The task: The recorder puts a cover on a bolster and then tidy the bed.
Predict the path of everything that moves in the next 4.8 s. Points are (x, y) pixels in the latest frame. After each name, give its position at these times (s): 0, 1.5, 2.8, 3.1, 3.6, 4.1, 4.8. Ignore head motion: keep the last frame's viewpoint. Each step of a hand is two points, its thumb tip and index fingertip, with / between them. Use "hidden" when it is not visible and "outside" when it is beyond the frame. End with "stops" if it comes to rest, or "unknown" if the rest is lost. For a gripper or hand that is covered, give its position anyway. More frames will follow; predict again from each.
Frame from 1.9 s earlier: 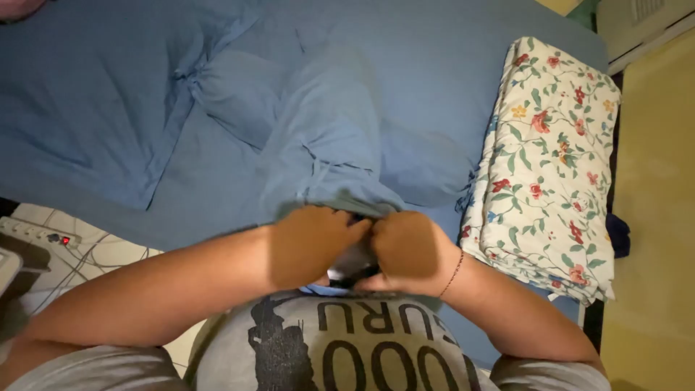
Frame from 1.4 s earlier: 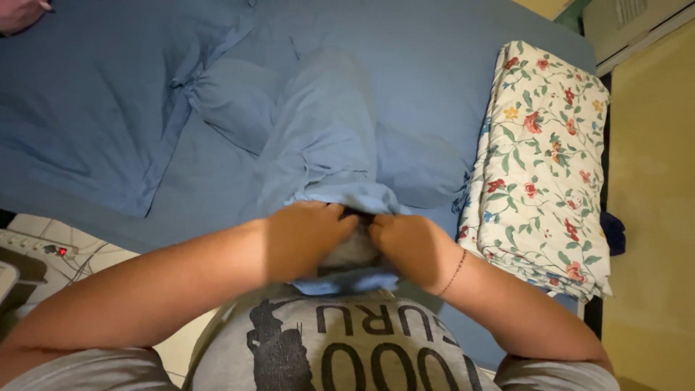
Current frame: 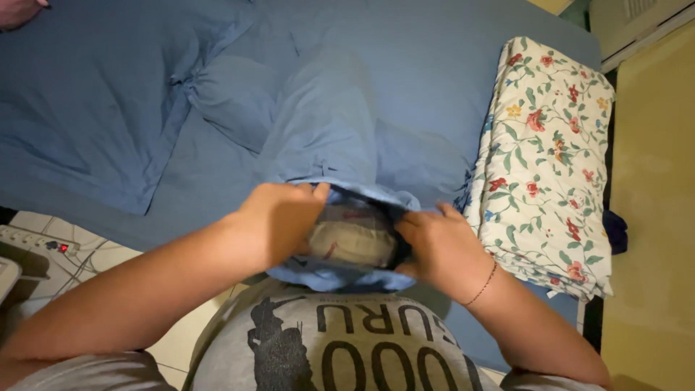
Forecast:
bolster in blue drawstring cover: (326, 163) (315, 151) (324, 176) (321, 167) (319, 159) stops
left hand: (306, 241)/(319, 190) (330, 174)/(336, 176) (353, 122)/(358, 85) (370, 213)/(368, 223) (260, 137)/(259, 164) (242, 177)/(241, 160) (278, 213)/(254, 181)
right hand: (403, 275)/(399, 231) (328, 207)/(326, 178) (402, 145)/(384, 158) (442, 121)/(420, 137) (373, 261)/(373, 245) (400, 290)/(423, 290) (392, 283)/(395, 234)

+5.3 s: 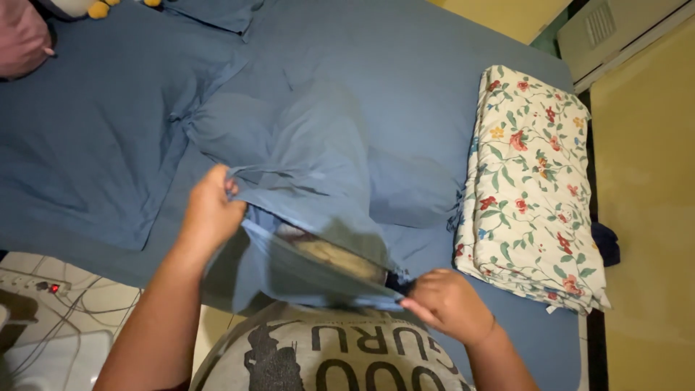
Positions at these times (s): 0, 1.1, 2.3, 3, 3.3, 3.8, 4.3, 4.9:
bolster in blue drawstring cover: (320, 190) (317, 197) (323, 232) (318, 205) (314, 207) (315, 199) (313, 191) (310, 193)
left hand: (239, 200)/(231, 187) (240, 207)/(239, 195) (326, 164)/(320, 183) (374, 225)/(347, 234) (372, 205)/(374, 209) (334, 260)/(329, 269) (299, 260)/(294, 268) (340, 274)/(334, 277)
right hand: (402, 304)/(423, 307) (415, 297)/(435, 305) (398, 241)/(392, 226) (377, 214)/(359, 193) (383, 191)/(371, 184) (540, 221)/(500, 229) (582, 157)/(565, 161) (335, 279)/(366, 272)

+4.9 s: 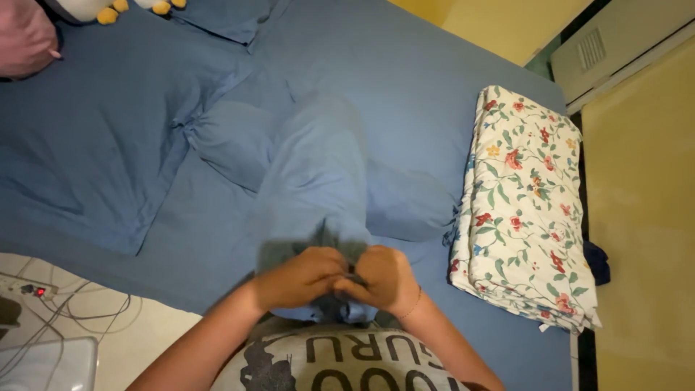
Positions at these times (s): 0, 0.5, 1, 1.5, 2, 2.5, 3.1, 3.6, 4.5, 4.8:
left hand: (342, 283)/(335, 285) (346, 291)/(338, 291) (356, 286)/(349, 280) (341, 260)/(333, 259) (324, 267)/(343, 256) (305, 239)/(301, 254) (338, 253)/(351, 254) (329, 248)/(334, 244) (332, 278)/(317, 267) (304, 297)/(285, 285)
right hand: (337, 287)/(367, 282) (399, 237)/(419, 259) (366, 240)/(399, 255) (356, 243)/(348, 229) (361, 284)/(366, 272) (394, 239)/(383, 254) (339, 270)/(338, 248) (336, 281)/(345, 280) (360, 271)/(364, 273) (378, 284)/(383, 279)

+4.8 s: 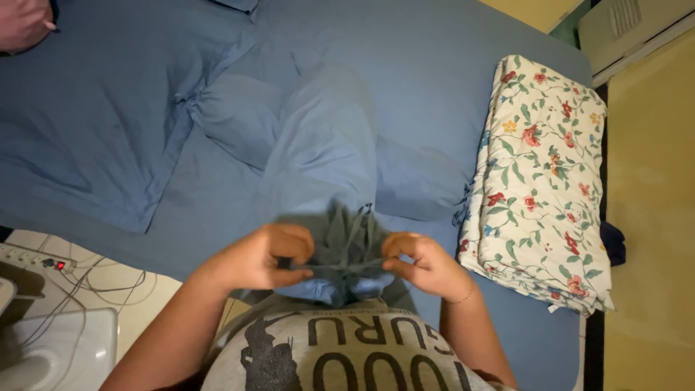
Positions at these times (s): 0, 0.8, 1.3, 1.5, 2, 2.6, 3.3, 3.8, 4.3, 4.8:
left hand: (307, 280)/(287, 268) (321, 267)/(314, 265) (321, 271)/(316, 267) (319, 277)/(301, 272) (309, 268)/(317, 272) (314, 273)/(310, 275) (311, 263)/(305, 271) (306, 250)/(310, 257) (298, 238)/(304, 240) (286, 250)/(290, 252)
right hand: (384, 267)/(389, 263) (376, 270)/(366, 246) (368, 262)/(369, 253) (370, 250)/(371, 239) (374, 266)/(379, 265) (364, 288)/(399, 269) (382, 254)/(410, 260) (385, 253)/(409, 260) (391, 252)/(403, 260) (409, 277)/(415, 276)

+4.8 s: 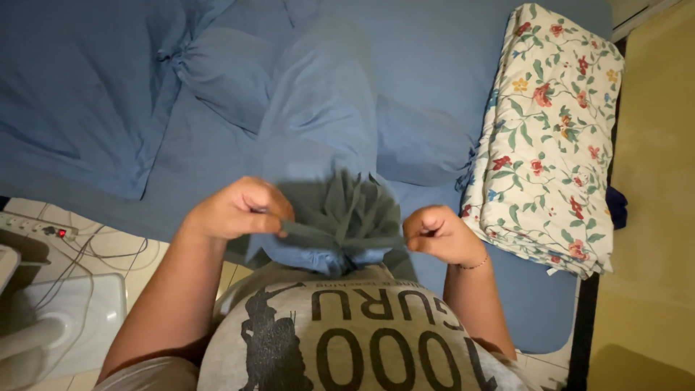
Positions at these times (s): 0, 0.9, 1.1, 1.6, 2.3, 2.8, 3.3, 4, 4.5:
left hand: (281, 222)/(286, 224) (250, 239)/(255, 250) (244, 229)/(249, 241) (230, 214)/(238, 226) (327, 181)/(352, 151) (340, 170)/(352, 175) (351, 198)/(360, 194) (280, 248)/(246, 228) (253, 215)/(266, 172)
right hand: (410, 247)/(416, 246) (427, 248)/(434, 250) (432, 243)/(437, 249) (443, 242)/(443, 253) (476, 206)/(419, 166) (339, 229)/(339, 198) (367, 190)/(341, 204) (418, 209)/(410, 217) (373, 207)/(354, 207)

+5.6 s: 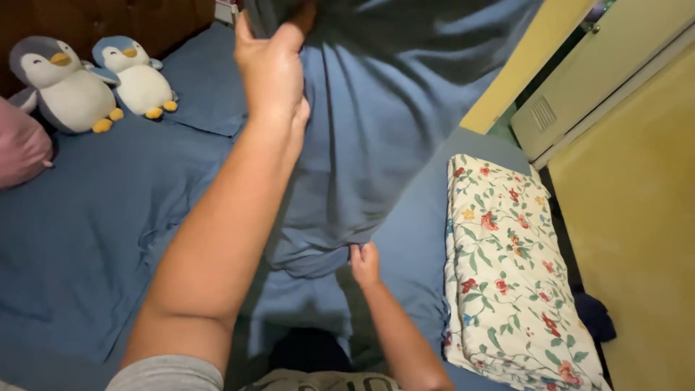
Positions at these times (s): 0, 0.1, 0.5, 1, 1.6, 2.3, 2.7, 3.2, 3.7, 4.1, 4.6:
bolster in blue drawstring cover: (375, 109) (376, 113) (351, 158) (326, 265) (324, 271) (348, 281) (345, 280) (343, 278) (357, 290) (343, 301) (344, 316)
left hand: (302, 13)/outside outside (323, 174)/(295, 133) (271, 314)/(272, 322) (263, 267)/(267, 271) (292, 288)/(299, 277) (284, 302)/(293, 273) (277, 316)/(276, 280) (322, 300)/(320, 280) (306, 322)/(301, 287) (320, 354)/(355, 336)
right hand: (352, 244)/(353, 244) (363, 245)/(360, 243) (384, 252)/(374, 251) (361, 271)/(350, 273) (388, 268)/(373, 267) (410, 326)/(391, 312) (413, 314)/(394, 295) (402, 307)/(377, 289) (425, 338)/(407, 331) (379, 348)/(371, 331) (390, 383)/(389, 325)

